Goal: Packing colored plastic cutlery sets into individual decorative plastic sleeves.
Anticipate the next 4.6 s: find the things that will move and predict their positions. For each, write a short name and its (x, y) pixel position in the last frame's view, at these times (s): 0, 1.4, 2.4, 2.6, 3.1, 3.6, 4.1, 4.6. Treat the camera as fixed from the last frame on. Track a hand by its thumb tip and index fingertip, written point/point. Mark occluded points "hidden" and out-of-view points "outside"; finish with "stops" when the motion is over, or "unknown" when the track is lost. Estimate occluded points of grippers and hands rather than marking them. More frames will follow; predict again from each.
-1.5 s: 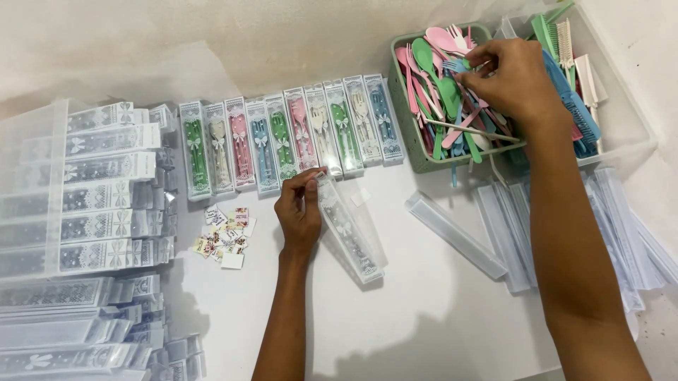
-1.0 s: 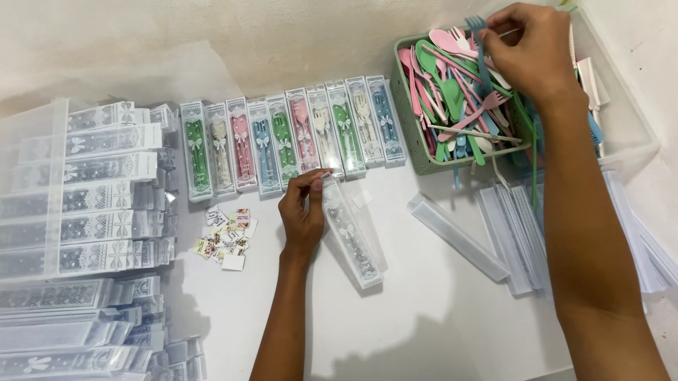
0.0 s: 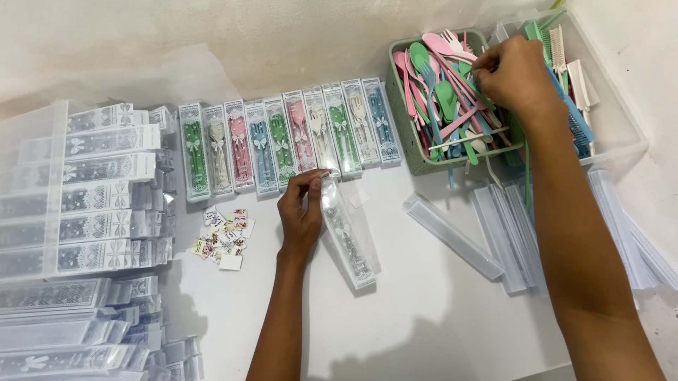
blue plastic fork and spoon: (432, 97) (432, 97) (432, 97) (432, 97) (427, 83) (429, 94) (437, 53) (414, 67)
right hand: (478, 75)/(477, 70) (468, 69)/(458, 53) (460, 34)/(454, 23) (433, 70)/(431, 65) (415, 76)/(424, 68) (428, 76)/(425, 54) (450, 34)/(455, 15) (424, 51)/(428, 41)

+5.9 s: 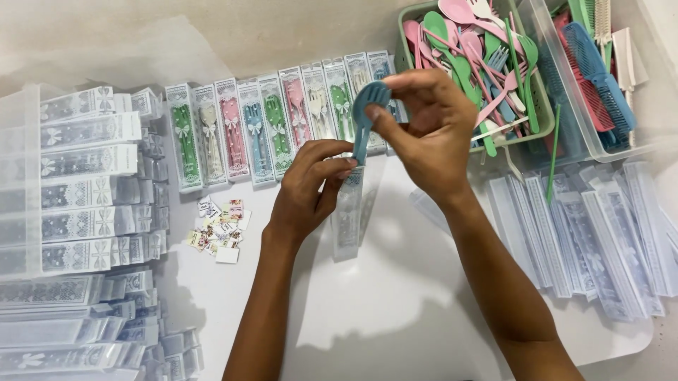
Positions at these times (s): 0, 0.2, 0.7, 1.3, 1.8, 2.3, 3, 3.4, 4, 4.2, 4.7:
clear decorative plastic sleeve: (347, 212) (344, 213) (340, 223) (343, 230) (340, 227) (333, 228) stops
blue plastic fork and spoon: (364, 125) (347, 145) (340, 209) (345, 226) (339, 227) (332, 234) stops
blue plastic chopsticks: (464, 169) (464, 169) (464, 169) (464, 169) (464, 169) (464, 169) (464, 169) (464, 169) (462, 156) (461, 189) (450, 142)
left hand: (348, 170)/(350, 161) (342, 167)/(341, 158) (341, 167)/(340, 159) (342, 169)/(341, 162) (328, 163)/(332, 158) (305, 168)/(310, 165) (308, 172)/(315, 171) stops
right hand: (378, 104)/(396, 87) (351, 132)/(360, 102) (355, 138)/(353, 136) (340, 160)/(346, 165) (334, 163)/(339, 164) (375, 109)/(378, 105) (460, 88)/(456, 80) (455, 98)/(465, 92) (459, 169)/(473, 173) (458, 208)/(472, 200) (475, 197)/(468, 156)

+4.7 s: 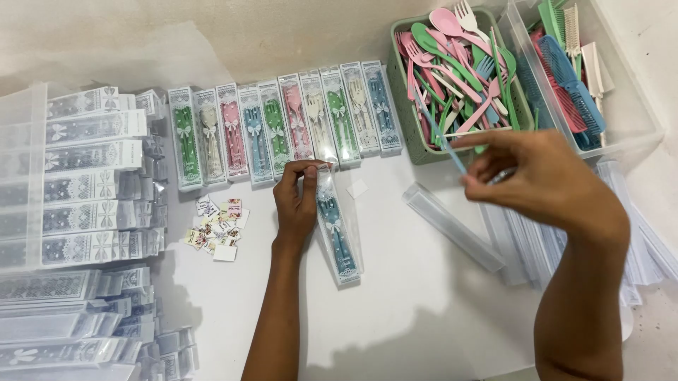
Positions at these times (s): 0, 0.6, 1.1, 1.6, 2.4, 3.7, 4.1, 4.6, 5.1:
clear decorative plastic sleeve: (336, 225) (336, 225) (335, 225) (334, 226) (337, 226) (339, 226) (338, 227) (334, 221) (350, 207)
blue plastic fork and spoon: (336, 231) (336, 231) (336, 231) (335, 231) (337, 231) (339, 231) (338, 231) (335, 225) (349, 214)
blue plastic chopsticks: (442, 138) outside outside (472, 21) (448, 69) hidden (478, 26) (488, 21) (423, 89)
left hand: (313, 168)/(318, 167) (314, 167)/(319, 166) (315, 167)/(321, 167) (314, 167)/(321, 166) (315, 168)/(321, 166) (316, 168)/(323, 167) (316, 168)/(323, 167) (315, 162)/(319, 160) (352, 165)/(350, 161)
right hand: (465, 187)/(458, 151) (470, 20)/(486, 15) (457, 21)/(480, 13) unknown

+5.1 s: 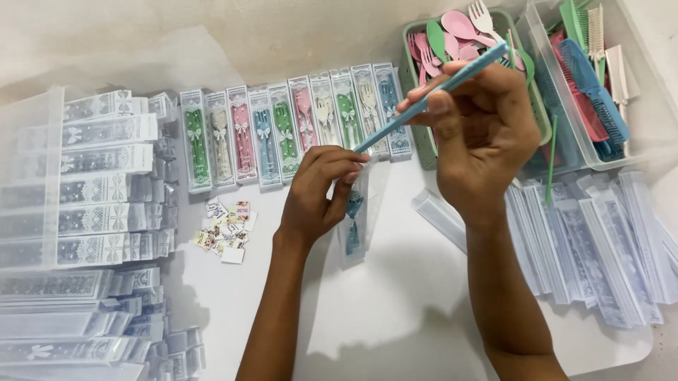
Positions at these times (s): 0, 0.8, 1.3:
blue plastic chopsticks: (431, 97) (355, 157) (348, 205)
right hand: (439, 95)/(454, 76) (352, 157)/(351, 124) (354, 170)/(355, 165)

